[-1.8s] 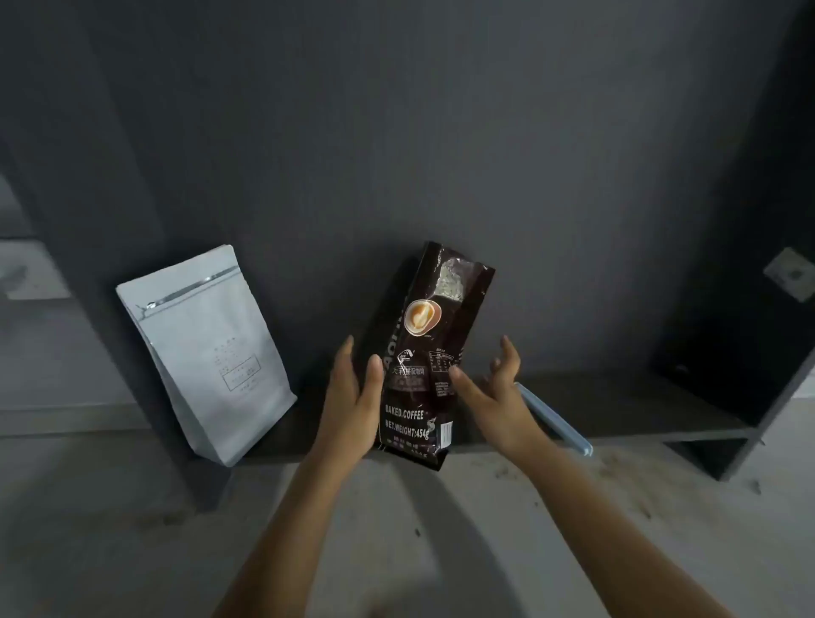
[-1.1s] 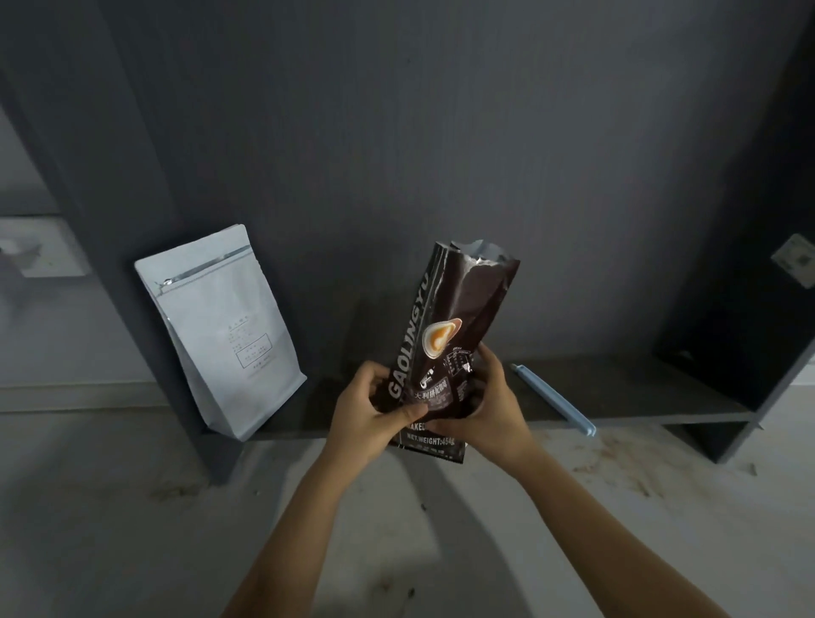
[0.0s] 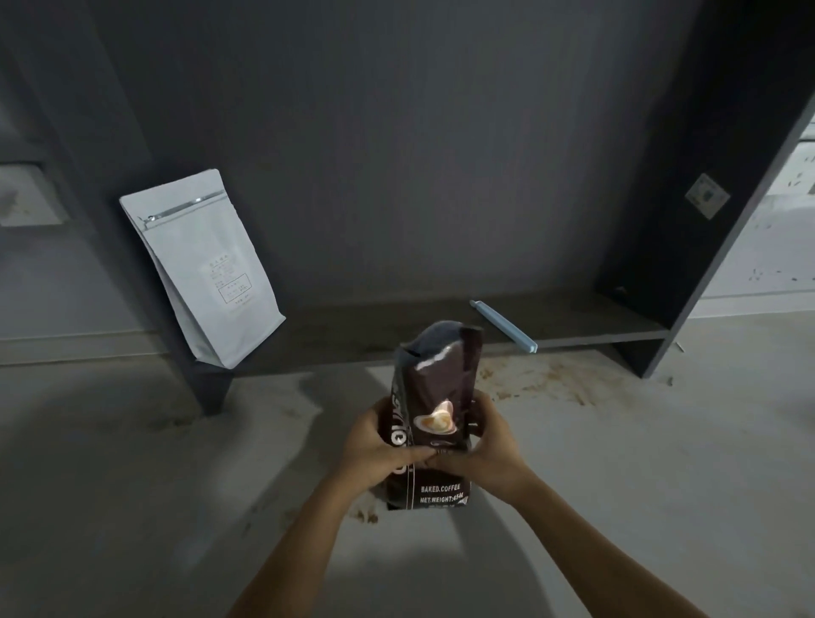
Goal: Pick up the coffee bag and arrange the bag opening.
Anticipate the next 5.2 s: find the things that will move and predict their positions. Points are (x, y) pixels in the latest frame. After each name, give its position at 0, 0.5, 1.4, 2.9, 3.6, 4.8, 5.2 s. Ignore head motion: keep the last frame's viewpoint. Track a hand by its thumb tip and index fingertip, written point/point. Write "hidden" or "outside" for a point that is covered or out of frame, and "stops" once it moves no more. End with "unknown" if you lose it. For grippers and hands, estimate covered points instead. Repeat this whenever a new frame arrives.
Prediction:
dark brown coffee bag: (433, 420) (434, 423) (428, 420) (427, 418) (434, 428) (444, 443) (446, 440)
left hand: (437, 460)/(418, 409) (430, 449)/(417, 414) (427, 448)/(417, 416) (434, 464)/(419, 423) (425, 405)/(415, 389) (433, 388)/(431, 373) (411, 401)/(416, 380)
right hand: (423, 466)/(450, 393) (460, 401)/(468, 357) (463, 343)/(483, 334) (465, 432)/(482, 440) (428, 407)/(439, 372) (482, 379)/(491, 382) (480, 386)/(474, 371)

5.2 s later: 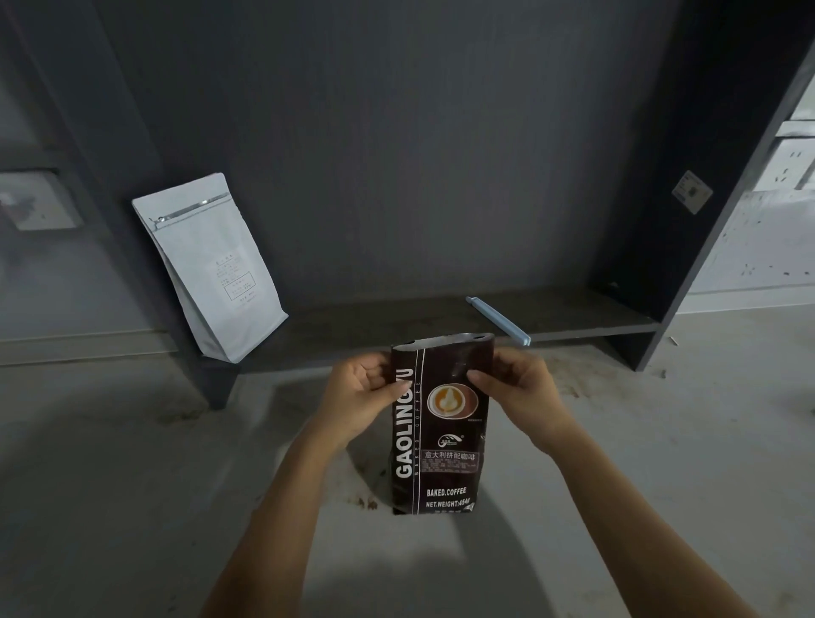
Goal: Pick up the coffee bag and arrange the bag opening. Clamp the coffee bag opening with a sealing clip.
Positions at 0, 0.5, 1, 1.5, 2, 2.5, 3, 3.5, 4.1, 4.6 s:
dark brown coffee bag: (439, 424) (438, 436) (438, 444) (437, 447) (435, 452) (432, 455) (429, 449) (430, 451) (431, 438) (429, 435)
left hand: (407, 388)/(411, 368) (399, 388)/(410, 375) (386, 392)/(404, 400) (427, 403)/(421, 394) (417, 400)/(415, 408) (412, 396)/(411, 403) (403, 392)/(403, 410) (426, 405)/(417, 383) (436, 415)/(426, 409) (429, 410)/(423, 407)
right hand: (471, 373)/(465, 359) (477, 382)/(470, 377) (467, 393)/(463, 369) (458, 398)/(453, 369) (443, 400)/(438, 393) (438, 394)/(435, 394) (458, 407)/(455, 391) (460, 417)/(483, 420) (501, 337)/(492, 313) (516, 338)/(507, 315)

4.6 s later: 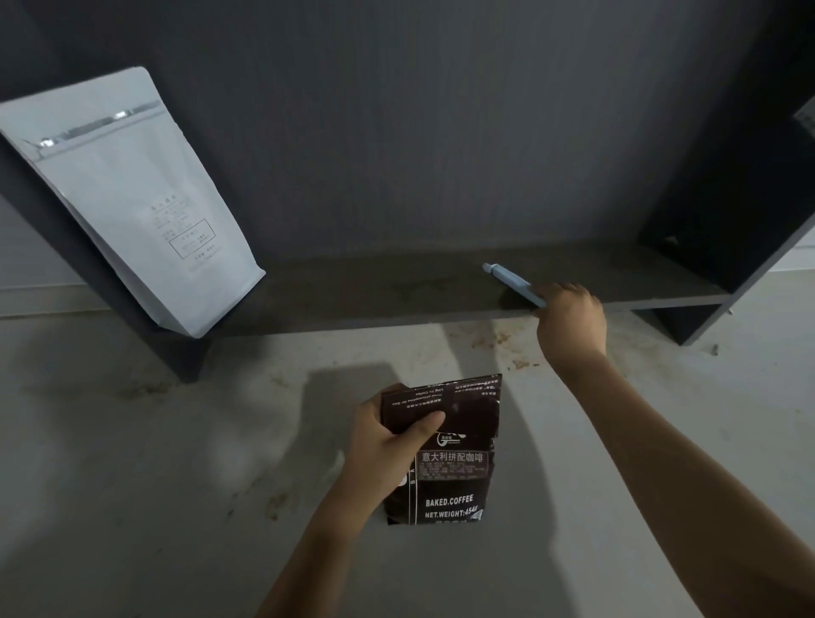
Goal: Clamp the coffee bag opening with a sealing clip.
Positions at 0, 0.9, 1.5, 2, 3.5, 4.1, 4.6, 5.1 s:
dark brown coffee bag: (442, 450) (450, 482) (450, 488) (449, 485) (449, 489) (450, 491) (448, 490) (443, 491)
light blue sealing clip: (523, 288) (504, 402) (485, 460) (476, 464) (460, 432) (443, 441) (444, 441) (437, 440)
left hand: (442, 415)/(434, 413) (421, 414)/(448, 419) (410, 419)/(435, 423) (400, 407)/(427, 424) (449, 449)/(394, 410) (448, 445)/(424, 416) (413, 422)/(419, 415) (399, 426)/(404, 407)
right hand: (550, 311)/(540, 281) (535, 416)/(547, 413) (517, 458)/(523, 450) (508, 467)/(515, 465) (500, 418)/(511, 398) (472, 429)/(482, 424) (476, 422)/(479, 410) (433, 417)/(446, 403)

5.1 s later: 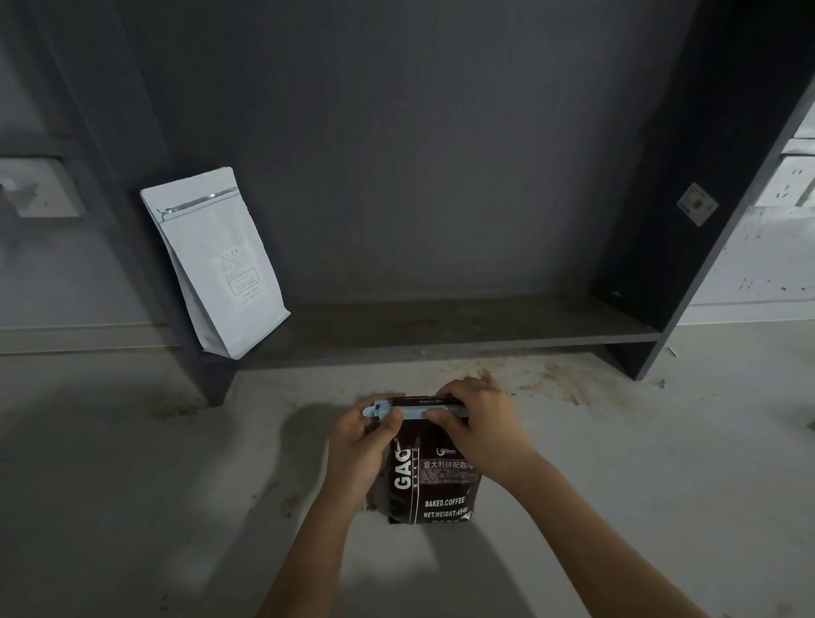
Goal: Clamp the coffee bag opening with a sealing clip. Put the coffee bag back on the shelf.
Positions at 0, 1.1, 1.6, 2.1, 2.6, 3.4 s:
dark brown coffee bag: (433, 463) (434, 462) (437, 461) (437, 460) (430, 437) (309, 280)
light blue sealing clip: (428, 412) (427, 414) (430, 412) (437, 411) (420, 390) (281, 236)
left hand: (400, 409)/(403, 401) (403, 406)/(397, 421) (405, 407)/(401, 417) (425, 436)/(409, 413) (414, 473)/(402, 414) (316, 298)/(295, 294)
right hand: (425, 404)/(435, 398) (430, 405)/(438, 403) (443, 409)/(457, 367) (466, 437)/(461, 419) (452, 403)/(448, 391) (350, 300)/(360, 268)

